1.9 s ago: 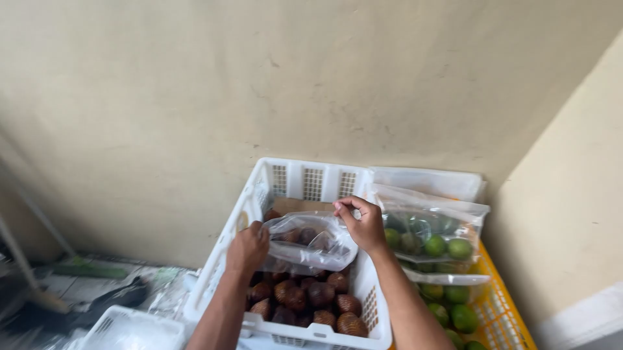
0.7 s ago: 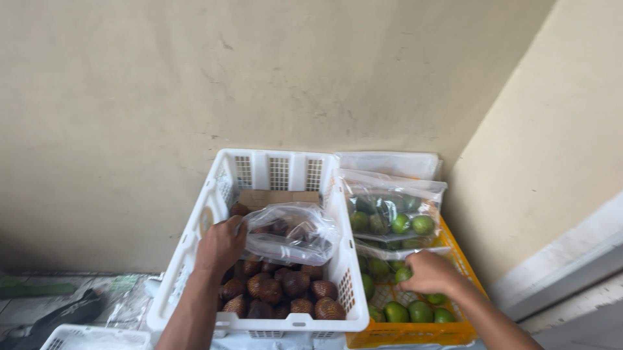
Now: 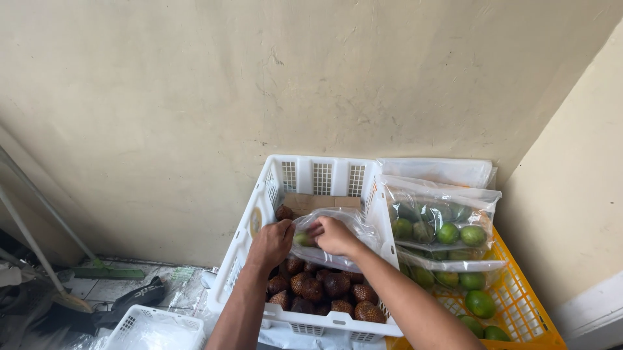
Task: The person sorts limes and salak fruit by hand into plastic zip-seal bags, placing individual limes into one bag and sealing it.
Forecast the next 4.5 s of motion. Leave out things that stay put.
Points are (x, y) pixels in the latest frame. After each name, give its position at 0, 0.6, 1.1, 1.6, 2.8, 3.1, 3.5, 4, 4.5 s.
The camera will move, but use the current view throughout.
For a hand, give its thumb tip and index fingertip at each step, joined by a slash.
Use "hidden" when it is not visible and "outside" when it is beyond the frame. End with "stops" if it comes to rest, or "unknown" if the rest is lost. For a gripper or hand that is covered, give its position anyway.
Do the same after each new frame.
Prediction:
large green lime: (408, 294) (408, 294) (411, 294) (420, 253) (313, 243) stops
right hand: (315, 242)/(307, 230) (431, 226)/(424, 220) (412, 310)/(401, 280) (425, 271)/(418, 238) (339, 256)/(324, 244) (338, 249)/(323, 237) (376, 216)/(366, 208) (475, 310)/(477, 293) (479, 316)/(489, 310)

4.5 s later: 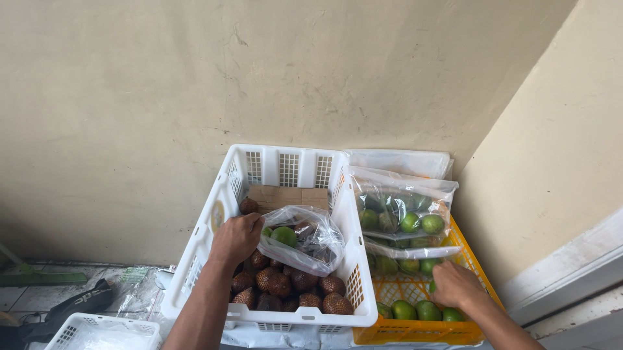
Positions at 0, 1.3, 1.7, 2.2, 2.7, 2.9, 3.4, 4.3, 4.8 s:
clear zip-seal bag: (301, 240) (293, 244) (289, 230) stops
small pale green lime: (267, 232) (265, 234) (265, 240) (265, 249) (249, 246) stops
large green lime: (283, 237) (282, 238) (281, 235) (290, 252) (272, 248) (268, 249) (271, 244) stops
bright green lime: (434, 287) (309, 251) (306, 239) (317, 248) (299, 247) (295, 248) (297, 239) stops
mottled green lime: (428, 310) (428, 310) (428, 310) (428, 310) (428, 310) (428, 310) (428, 310) (395, 232) (288, 206)
left hand: (261, 219)/(260, 225) (257, 220)/(260, 219) (238, 212)/(242, 215) (237, 215)/(238, 222) (233, 209)/(239, 214) (236, 213)/(240, 217) (242, 213)/(244, 216) (243, 210)/(244, 214) (248, 210)/(249, 214)
right hand: (437, 299)/(445, 293) (327, 249)/(327, 228) (333, 237)/(316, 209) (331, 205)/(319, 184) (336, 200)/(328, 189) (334, 209)/(328, 198) (409, 253)/(404, 246) (394, 245)/(388, 221) (288, 220)/(282, 197)

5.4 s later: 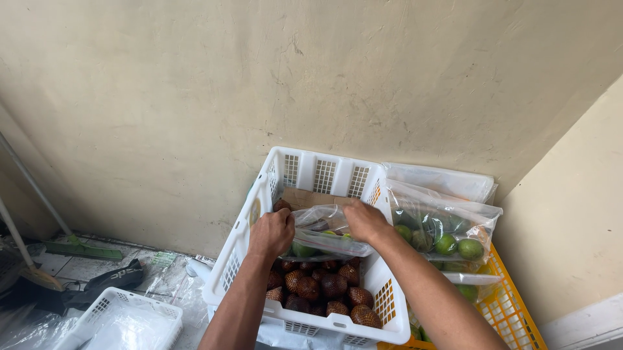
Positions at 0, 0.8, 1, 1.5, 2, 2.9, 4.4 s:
round green lime: (485, 347) (485, 347) (485, 347) (478, 345) (467, 290) (367, 216) (470, 318)
left hand: (289, 213)/(291, 214) (281, 211)/(280, 212) (283, 211)/(281, 212) (278, 212)/(279, 221) stops
right hand: (353, 228)/(348, 221) (376, 210)/(373, 195) (416, 215)/(414, 203) outside/(470, 327) (454, 293)/(453, 301) (358, 229)/(367, 201) (411, 235)/(409, 231)

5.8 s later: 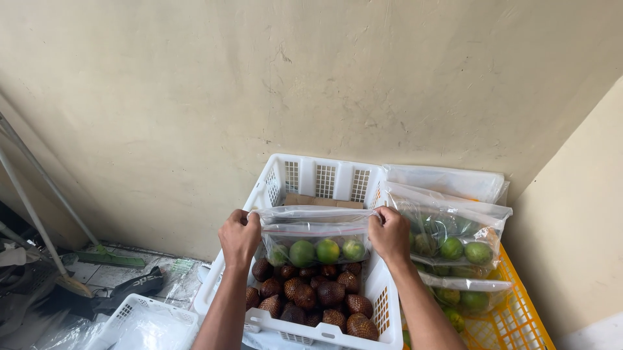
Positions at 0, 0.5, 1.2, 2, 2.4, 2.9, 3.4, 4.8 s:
clear zip-seal bag: (314, 236) (319, 232) (320, 241) (323, 231) (324, 241) (322, 232) (325, 235) (334, 240)
small pale green lime: (277, 255) (280, 252) (278, 256) (278, 255) (278, 255) (278, 256) (277, 260) (278, 277)
large green lime: (303, 253) (306, 252) (302, 253) (303, 252) (303, 251) (304, 255) (302, 251) (308, 273)
bright green lime: (328, 251) (331, 251) (332, 252) (332, 247) (333, 249) (332, 255) (331, 252) (339, 271)
mottled green lime: (353, 250) (355, 251) (356, 254) (356, 253) (356, 253) (357, 256) (357, 257) (364, 271)
left hand: (256, 217)/(258, 221) (262, 210)/(269, 204) (256, 219)/(258, 214) (274, 216)/(277, 221) (273, 234)/(273, 229) (271, 229)/(277, 229) (266, 234)/(272, 232) (274, 230)/(264, 225)
right hand: (373, 221)/(370, 222) (381, 216)/(375, 203) (385, 224)/(381, 212) (374, 220)/(374, 216) (391, 224)/(394, 222) (379, 225)/(374, 220) (385, 225)/(382, 219) (412, 244)/(406, 235)

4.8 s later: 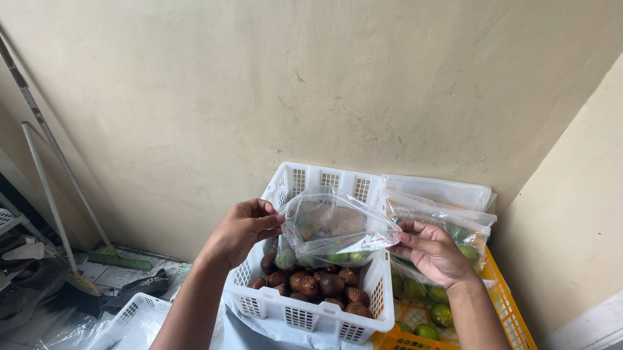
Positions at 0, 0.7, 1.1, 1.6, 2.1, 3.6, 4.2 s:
left hand: (284, 218)/(276, 214) (276, 214)/(273, 217) (287, 218)/(286, 217) (263, 208)/(263, 203) (264, 208)/(270, 200) (256, 199)/(258, 202) (266, 194)/(269, 196)
right hand: (400, 236)/(396, 228) (415, 217)/(410, 219) (411, 223)/(407, 223) (440, 220)/(434, 207) (426, 213)/(437, 212) (466, 199)/(433, 196) (443, 197)/(445, 209)

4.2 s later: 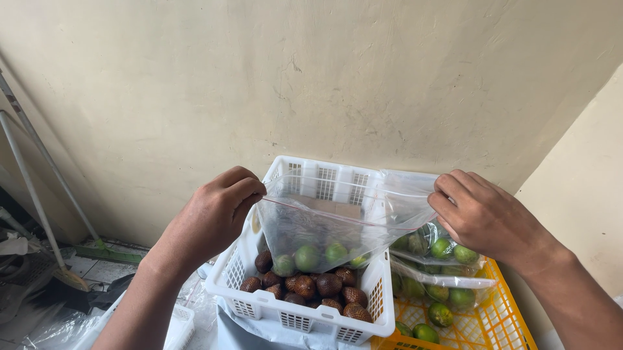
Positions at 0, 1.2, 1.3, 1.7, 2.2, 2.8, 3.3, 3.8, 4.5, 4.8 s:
clear zip-seal bag: (334, 227) (326, 224) (326, 225) (319, 216) (305, 206) (311, 216) (304, 222) stops
small pale green lime: (283, 264) (283, 265) (284, 265) (279, 261) (275, 262) (275, 262) (269, 261) (269, 259) (274, 263) (276, 260)
large green lime: (308, 257) (306, 257) (307, 257) (303, 254) (298, 255) (299, 255) (294, 253) (291, 250) (296, 250) (298, 248)
bright green lime: (336, 253) (335, 255) (335, 255) (333, 253) (329, 245) (329, 246) (324, 248) (319, 244) (320, 246) (321, 240)
mottled green lime: (358, 259) (357, 259) (357, 259) (356, 256) (351, 249) (351, 248) (346, 245) (341, 241) (342, 242) (341, 231)
left hand: (259, 195)/(263, 197) (272, 213)/(256, 179) (273, 222)/(268, 202) (263, 213)/(269, 218) (264, 210)/(263, 217) (274, 231)/(278, 231) (255, 215)/(265, 212) (249, 214)/(257, 210) (258, 241)/(254, 237) (257, 234)/(260, 237)
right hand: (448, 198)/(450, 211) (424, 193)/(434, 168) (401, 207)/(416, 175) (367, 216)/(368, 211) (352, 195)/(358, 199) (365, 196)/(364, 198) (355, 204)/(351, 205) (353, 204)/(348, 205) (347, 224)/(346, 222) (351, 207)/(347, 206)

